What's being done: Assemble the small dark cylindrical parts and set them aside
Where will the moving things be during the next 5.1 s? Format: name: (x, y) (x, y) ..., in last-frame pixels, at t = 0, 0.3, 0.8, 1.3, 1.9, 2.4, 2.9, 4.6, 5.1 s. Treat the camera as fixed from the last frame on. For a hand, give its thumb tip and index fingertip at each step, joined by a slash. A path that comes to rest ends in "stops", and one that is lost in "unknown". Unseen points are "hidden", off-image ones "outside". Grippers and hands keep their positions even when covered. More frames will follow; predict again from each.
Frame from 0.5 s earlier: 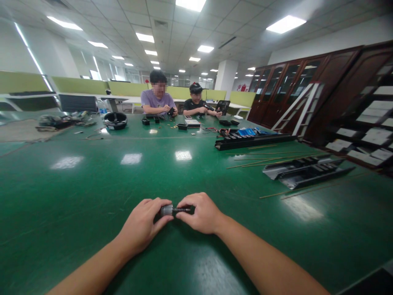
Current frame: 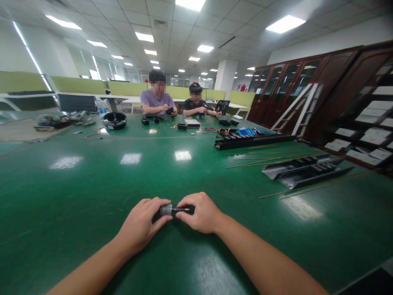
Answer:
dark cylindrical shaft part with silver collar: (166, 210) (165, 210) (165, 208) (164, 208) (163, 206) (163, 205) (161, 204) hidden hidden
left hand: (169, 217)/(169, 205) (168, 217)/(169, 204) (167, 217)/(168, 204) (167, 216)/(168, 202) (166, 214)/(167, 201) (165, 212)/(166, 199) (164, 211)/(165, 199) unknown

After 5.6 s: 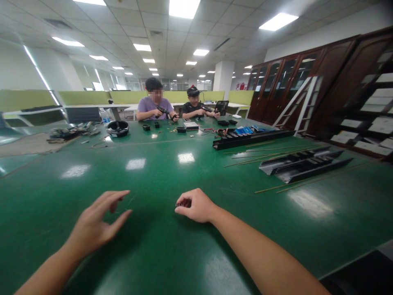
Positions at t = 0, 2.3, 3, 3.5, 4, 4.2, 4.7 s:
right hand: (176, 211)/(176, 209) (174, 216)/(174, 211) (176, 214)/(173, 202) (174, 217)/(171, 207) (173, 218)/(171, 206) stops

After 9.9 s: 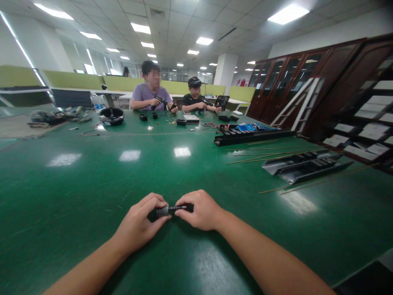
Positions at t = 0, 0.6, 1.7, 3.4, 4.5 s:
dark cylindrical shaft part with silver collar: (163, 211) (162, 211) (160, 209) (157, 204) hidden
left hand: (167, 214)/(165, 210) (166, 214)/(164, 209) (164, 213)/(162, 208) (161, 208)/(163, 197) unknown
right hand: (177, 214)/(175, 211) (178, 213)/(176, 209) (180, 211)/(178, 208) (182, 208)/(180, 205) (180, 216)/(178, 212)

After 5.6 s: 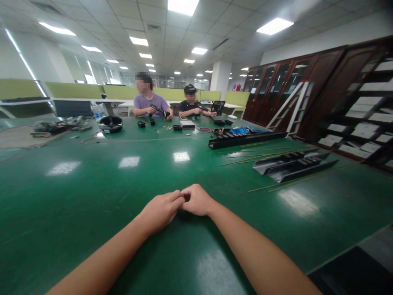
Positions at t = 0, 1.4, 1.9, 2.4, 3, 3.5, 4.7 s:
dark cylindrical shaft part with silver collar: hidden hidden hidden (91, 202) (158, 207) (159, 202) (157, 199)
right hand: (178, 207)/(178, 207) (173, 212)/(171, 207) (173, 212)/(172, 207) (173, 212)/(172, 207) (182, 206)/(167, 193) (177, 207)/(167, 192) (168, 208)/(165, 195)

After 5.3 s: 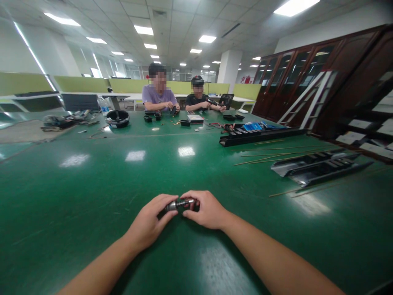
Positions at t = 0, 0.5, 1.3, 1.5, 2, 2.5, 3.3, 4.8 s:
right hand: (185, 216)/(180, 203) (182, 216)/(181, 205) (184, 217)/(181, 212) (183, 216)/(182, 212) (183, 214)/(183, 213) (184, 215)/(182, 212) (184, 213)/(183, 210) (187, 207)/(186, 205)

